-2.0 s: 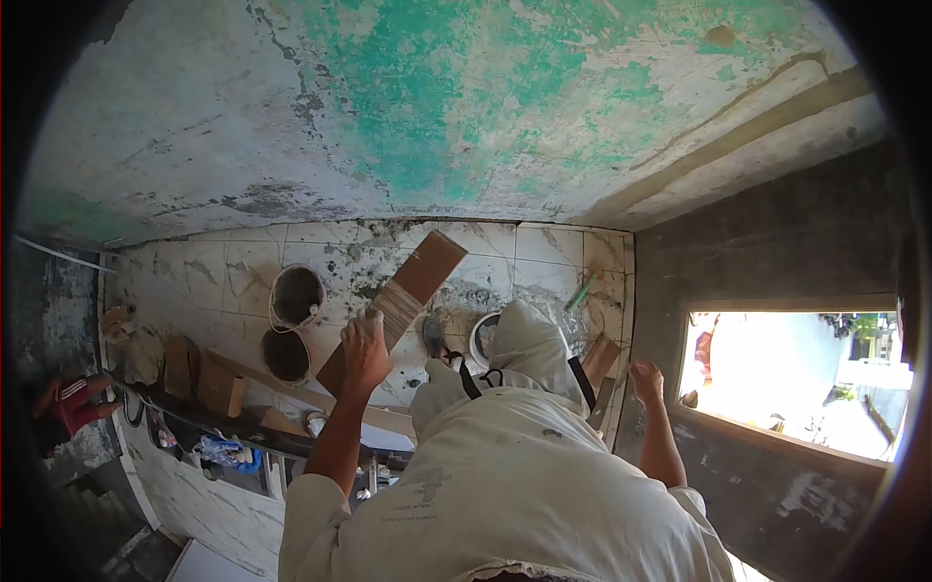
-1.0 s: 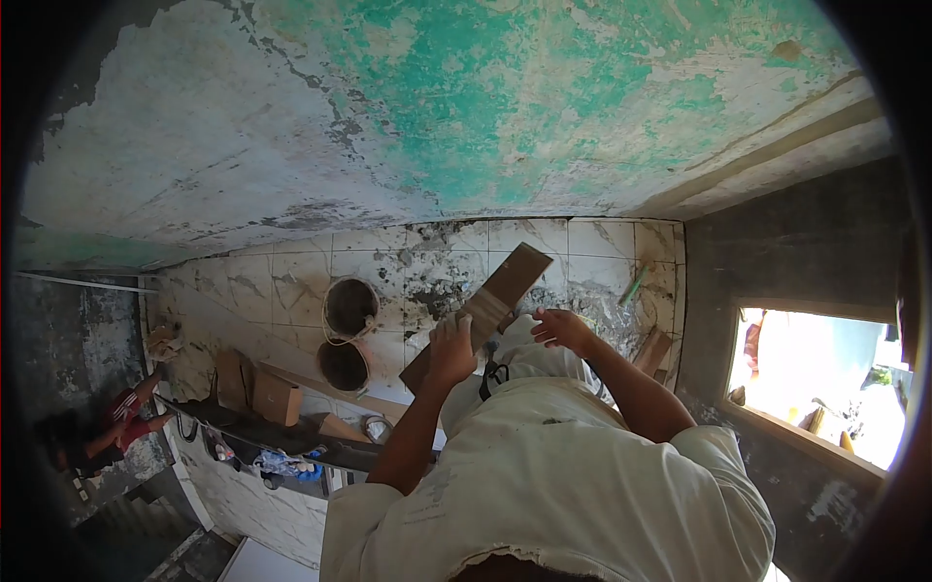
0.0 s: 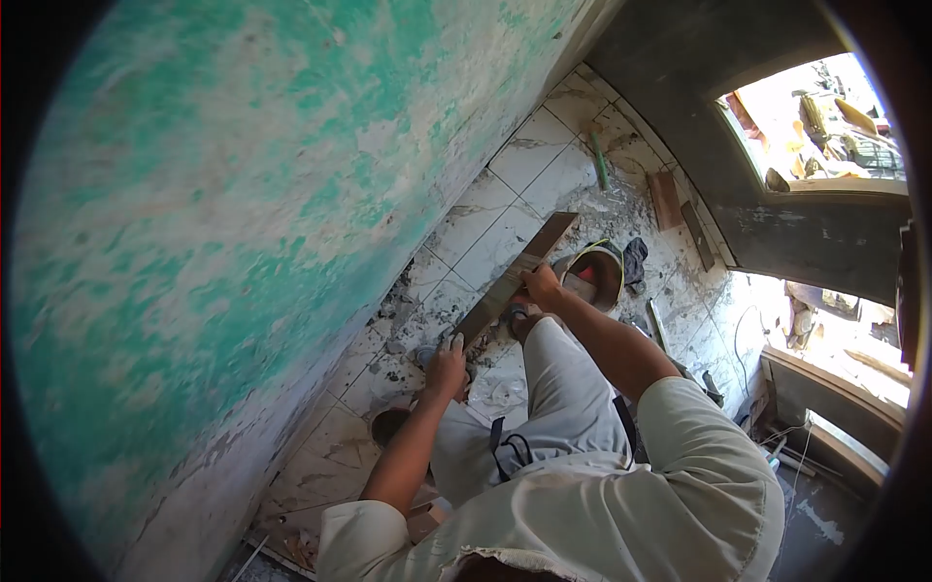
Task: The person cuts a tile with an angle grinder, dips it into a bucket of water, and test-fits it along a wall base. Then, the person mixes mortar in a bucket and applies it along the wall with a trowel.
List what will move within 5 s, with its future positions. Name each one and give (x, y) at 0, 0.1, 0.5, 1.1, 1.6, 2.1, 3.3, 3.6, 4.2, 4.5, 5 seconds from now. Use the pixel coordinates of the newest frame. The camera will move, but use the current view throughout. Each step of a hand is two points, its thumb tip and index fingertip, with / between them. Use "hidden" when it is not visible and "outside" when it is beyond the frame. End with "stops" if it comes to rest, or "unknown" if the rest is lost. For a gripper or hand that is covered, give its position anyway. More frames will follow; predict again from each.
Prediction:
brown-backed tile strip: (508, 284) (503, 263) (470, 217) (455, 208) stops
left hand: (462, 352)/(457, 332) (458, 324)/(454, 310) (448, 266)/(444, 262) (429, 250)/(423, 245) (426, 246)/(418, 242) (426, 246)/(424, 249) stops
right hand: (518, 272)/(514, 268) (506, 255)/(503, 253) (466, 215)/(477, 211) (457, 198)/(471, 192) (477, 177)/(491, 168) stops

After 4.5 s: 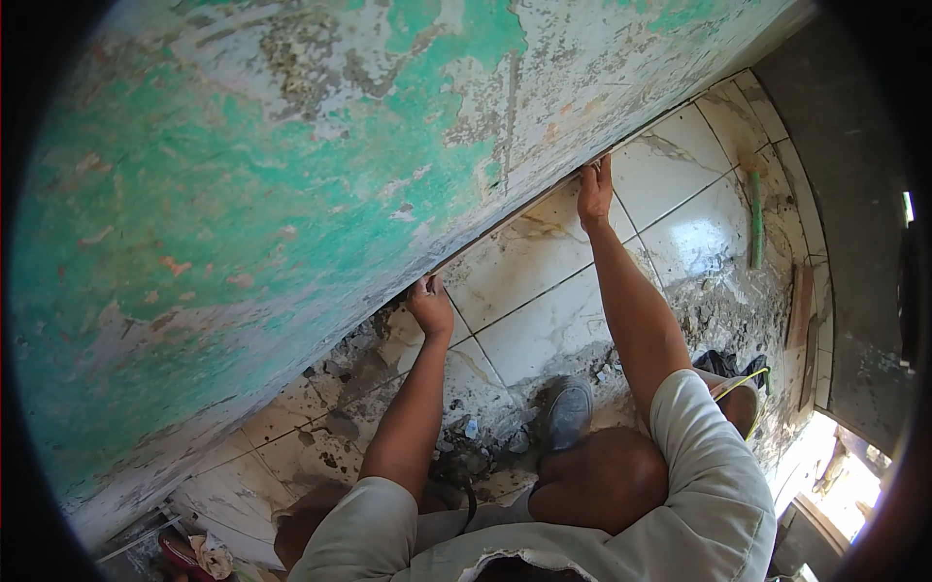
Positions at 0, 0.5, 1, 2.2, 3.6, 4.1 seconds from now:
right hand: (586, 164)/(602, 153) (583, 165)/(603, 154) (577, 185)/(593, 181) (548, 189)/(567, 187) (549, 189)/(562, 183) (550, 188)/(561, 182)

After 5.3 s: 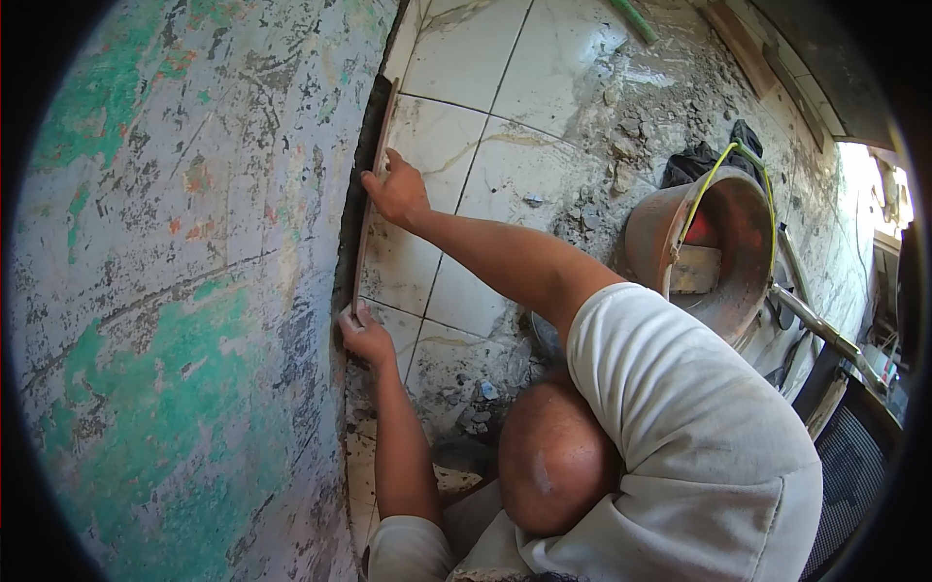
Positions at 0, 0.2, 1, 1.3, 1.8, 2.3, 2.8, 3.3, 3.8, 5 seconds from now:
brown-backed tile strip: (373, 196) (387, 196) (473, 290) (437, 355) (432, 408) (459, 423) stops
trowel with wooden handle: hidden hidden hidden hidden hidden (476, 546) (476, 546) (477, 547) (416, 557) (381, 545)
mortar bucket with yellow handle: hidden hidden hidden hidden (449, 549) (449, 549) (449, 549) (449, 549) (456, 546) (425, 540)
left hand: (359, 305)/(354, 305) (387, 310)/(371, 307) (463, 400)/(413, 353) (435, 439)/(392, 404) (448, 473)/(403, 455) (479, 487)/(450, 482) (488, 480)/(453, 478) (515, 518)/(503, 512) (495, 556)/(486, 543) (461, 553)/(455, 550)
right hand: (369, 176)/(389, 156) (391, 180)/(405, 173) (493, 323)/(504, 313) (678, 299)/(681, 281) (620, 115)/(614, 101) (480, 241)/(466, 231) (419, 551)/(402, 547) (489, 567)/(471, 555) outside/(390, 577) (369, 568)/(364, 567)

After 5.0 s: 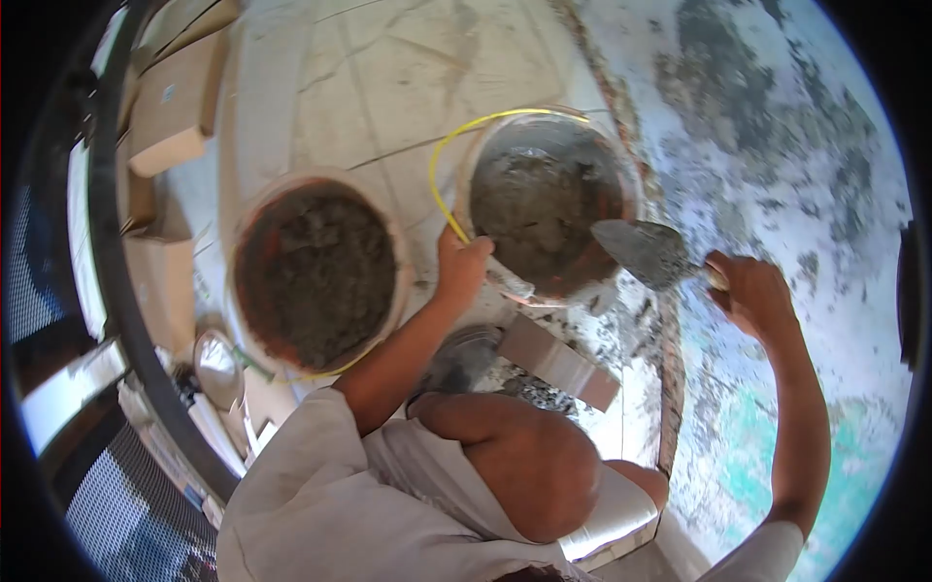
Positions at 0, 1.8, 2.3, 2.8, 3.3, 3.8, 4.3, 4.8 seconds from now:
trowel with wooden handle: (663, 259) (573, 321) (652, 458) (641, 461) (656, 452) (650, 456) (651, 450) (659, 441)
mortar bucket with yellow handle: (548, 208) (534, 238) (517, 203) (527, 203) stops
left hand: (491, 250)/(483, 217) (444, 228)/(435, 204) (473, 211)/(455, 178) (808, 365)/(861, 327) unknown
right hand: (712, 293)/(714, 266) (598, 367)/(605, 348) (626, 488)/(631, 481) (630, 463)/(627, 465) (650, 454)/(645, 457) (642, 459)/(638, 463) (640, 457)/(638, 461) (649, 449)/(645, 453)

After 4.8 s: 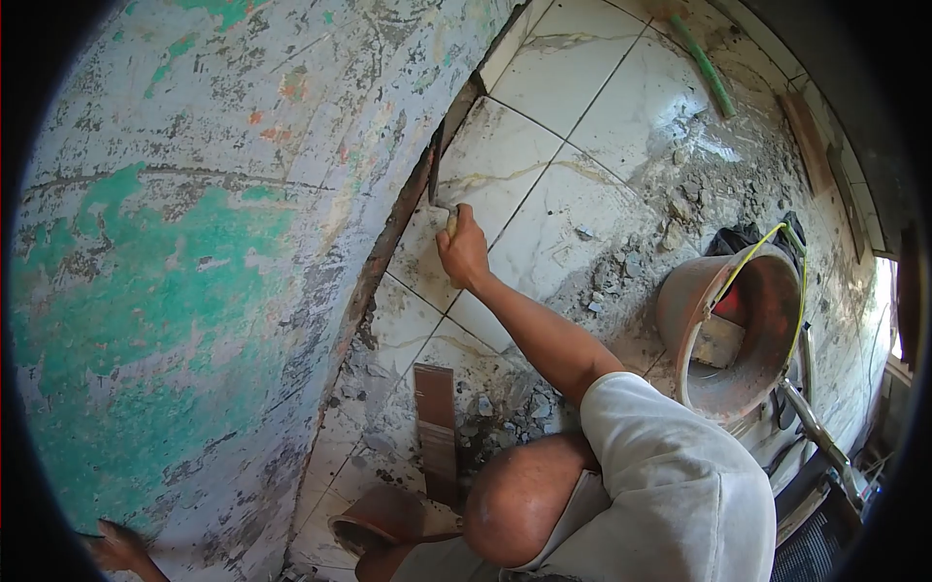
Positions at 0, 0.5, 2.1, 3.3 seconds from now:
trowel with wooden handle: (434, 180) (412, 217) (435, 367) (371, 539)
right hand: (444, 232)/(460, 216) (431, 267)/(439, 250) (488, 387)/(475, 370) (359, 534)/(349, 524)

